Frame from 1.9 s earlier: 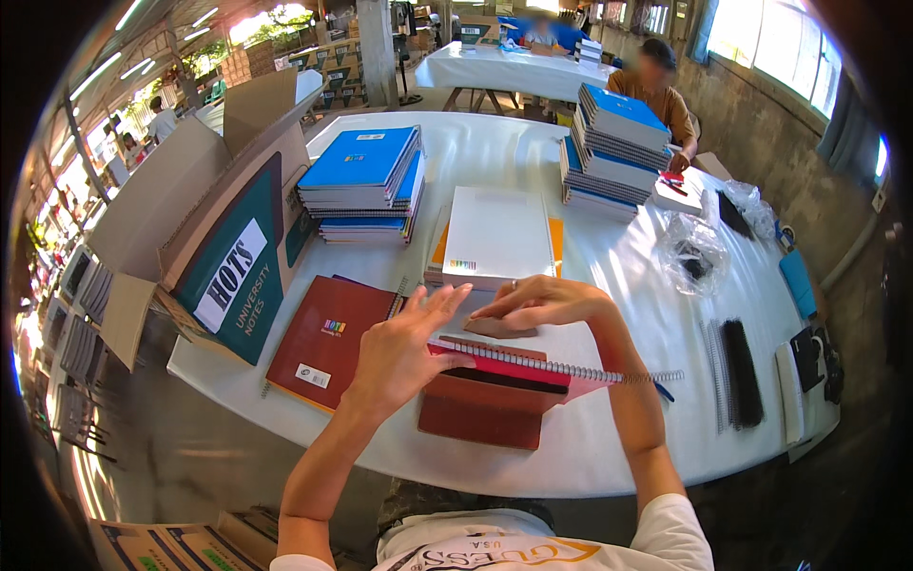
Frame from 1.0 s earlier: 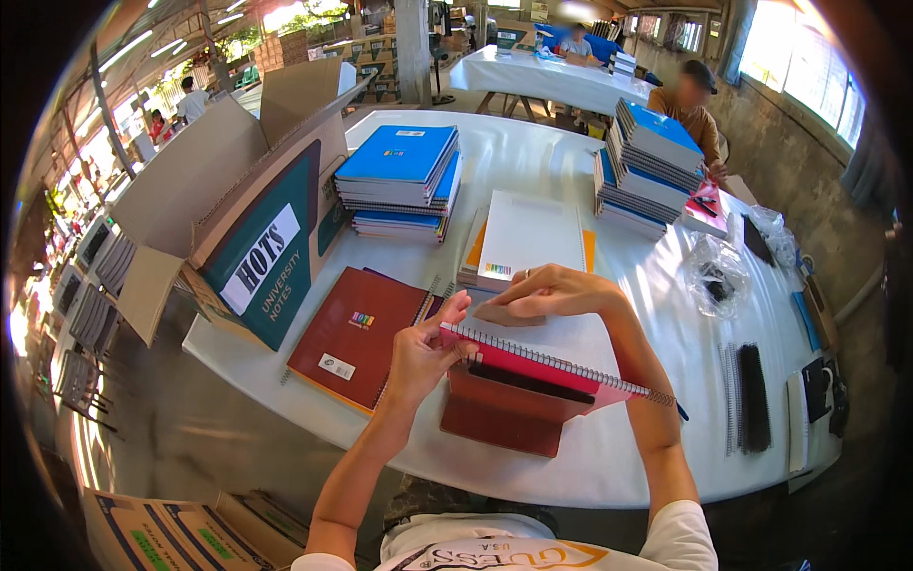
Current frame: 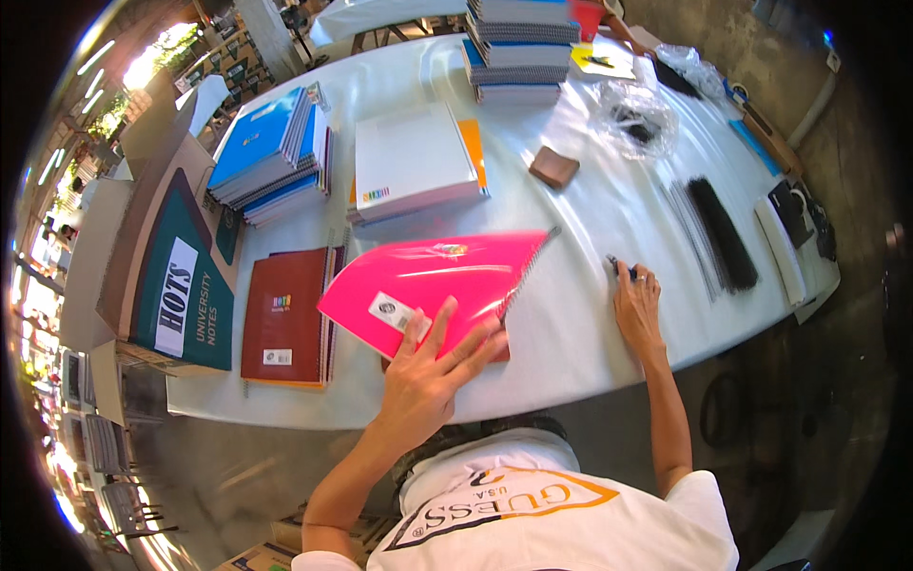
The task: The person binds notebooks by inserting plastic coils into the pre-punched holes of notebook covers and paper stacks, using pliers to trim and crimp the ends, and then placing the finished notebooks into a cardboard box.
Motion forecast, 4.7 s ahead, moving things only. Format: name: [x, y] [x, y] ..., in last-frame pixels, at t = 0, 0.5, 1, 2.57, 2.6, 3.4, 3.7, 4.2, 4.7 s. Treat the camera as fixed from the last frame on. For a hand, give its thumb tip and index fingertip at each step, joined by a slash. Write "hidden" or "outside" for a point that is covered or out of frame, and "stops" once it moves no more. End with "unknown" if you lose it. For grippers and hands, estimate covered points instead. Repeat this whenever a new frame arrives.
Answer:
pink spiral notebook: [432, 290] [441, 284] [400, 292] [282, 317] stops
blue-handled pliers: [623, 270] [504, 409] [519, 358] [615, 268] stops
left hand: [464, 367]/[496, 329] [470, 359]/[475, 310] [427, 339]/[423, 283] [373, 251]/[389, 205] [398, 231]/[422, 187] [442, 189]/[484, 163] [438, 177]/[480, 148] [451, 106]/[434, 75] [398, 224]/[419, 153]
right hand: [620, 289]/[624, 264] [491, 412]/[493, 373] [538, 345]/[523, 332] [415, 395]/[390, 379] [414, 396]/[388, 378] [544, 231]/[527, 239] [517, 206]/[504, 215] [422, 167]/[438, 140] [428, 158]/[427, 145]

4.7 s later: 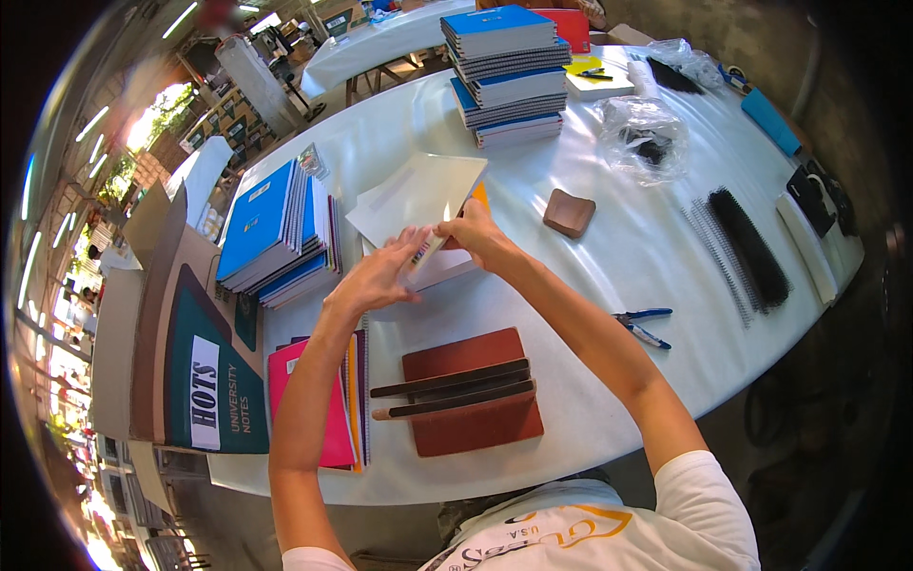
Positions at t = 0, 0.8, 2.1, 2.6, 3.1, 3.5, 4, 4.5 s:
punched paper stack with white covers: [425, 204] [416, 196] [441, 232] [433, 210] [429, 298] [440, 324] [472, 356] [487, 362]
yellow notebook cover: hidden hidden [450, 307] [473, 270] [435, 222] stops
left hand: [416, 303]/[425, 225] [388, 295]/[388, 215] [419, 310]/[443, 248] [379, 261]/[331, 231] [340, 333]/[319, 274] [367, 376]/[358, 343] [331, 422]/[325, 360] [391, 392]/[378, 339]
right hand: [435, 230]/[433, 213] [430, 202]/[435, 190] [482, 249]/[483, 254] [477, 206]/[480, 182] [537, 304]/[547, 290] [519, 354]/[511, 338] [568, 350]/[568, 326] [561, 372]/[560, 354]

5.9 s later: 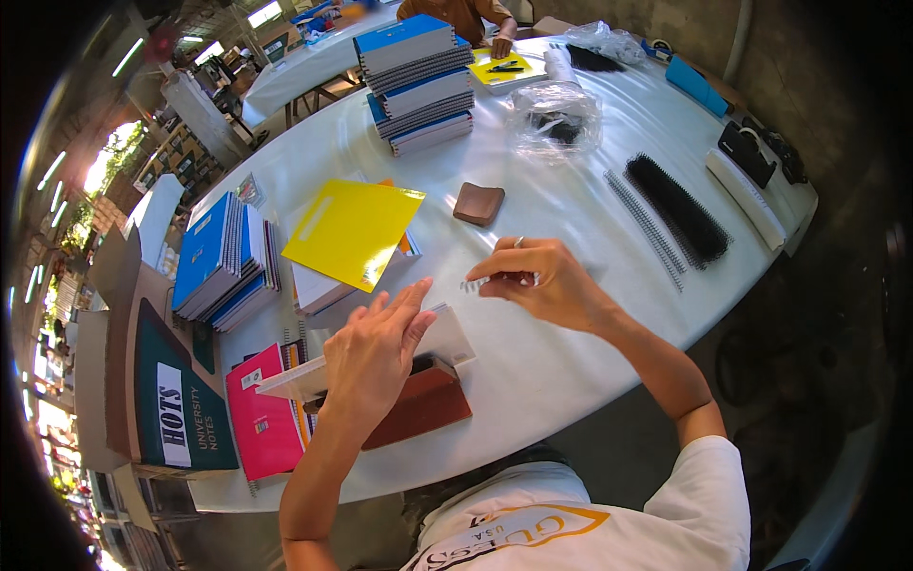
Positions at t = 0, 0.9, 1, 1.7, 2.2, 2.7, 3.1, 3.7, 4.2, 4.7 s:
punched paper stack with white covers: [374, 357] [365, 372] [365, 371] [368, 369] [367, 370] [368, 366] [366, 371] [360, 364] [361, 368] [362, 373]
black spiral coil: [549, 277] [548, 285] [546, 265] [544, 272] [543, 295] [558, 328] [512, 398] [535, 291] [549, 300] [541, 283]
left hand: [432, 320]/[421, 282] [441, 346]/[441, 292] [440, 343]/[435, 291] [443, 338]/[431, 295] [438, 344]/[433, 292] [451, 363]/[412, 272] [305, 433]/[251, 374] [439, 329]/[426, 278] [434, 332]/[433, 280] [431, 343]/[426, 282]
right hand: [483, 292]/[470, 277] [487, 323]/[464, 324] [478, 318]/[457, 318] [480, 313]/[454, 308] [490, 318]/[463, 312] [520, 343]/[508, 252] [453, 406]/[468, 319] [476, 301]/[455, 284] [494, 313]/[471, 284] [469, 317]/[449, 303]

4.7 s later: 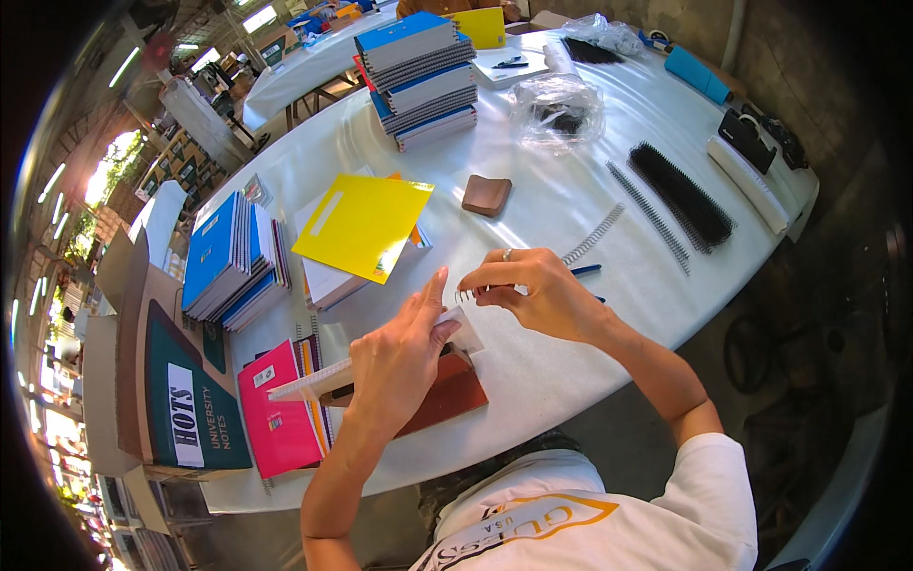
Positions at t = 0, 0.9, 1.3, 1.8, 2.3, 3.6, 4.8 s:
punched paper stack with white covers: [378, 360] [382, 387] [374, 377] [370, 361] [371, 360] [374, 352] [376, 364]
black spiral coil: [553, 266] [546, 272] [539, 267] [531, 255] [528, 271] [531, 231] [523, 293]
left hand: [447, 328]/[441, 267] [459, 364]/[455, 309] [460, 358]/[440, 281] [450, 325]/[429, 266] [456, 324]/[445, 279] [457, 325]/[453, 290] [459, 325]/[455, 289]
right hand: [484, 300]/[464, 287] [510, 347]/[490, 351] [500, 338]/[478, 338] [494, 305]/[470, 302] [489, 301]/[464, 306] [480, 310]/[469, 289] [477, 319]/[464, 305]

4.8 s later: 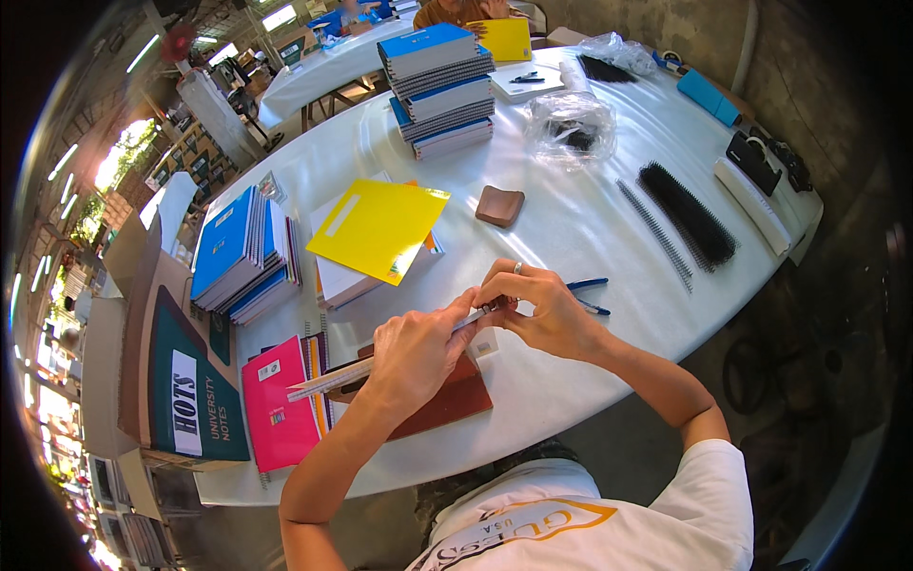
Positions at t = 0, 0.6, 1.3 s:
black spiral coil: [535, 300] [565, 336] [557, 283]
right hand: [490, 323]/[479, 308] [506, 329]/[501, 311] [491, 336]/[487, 315]

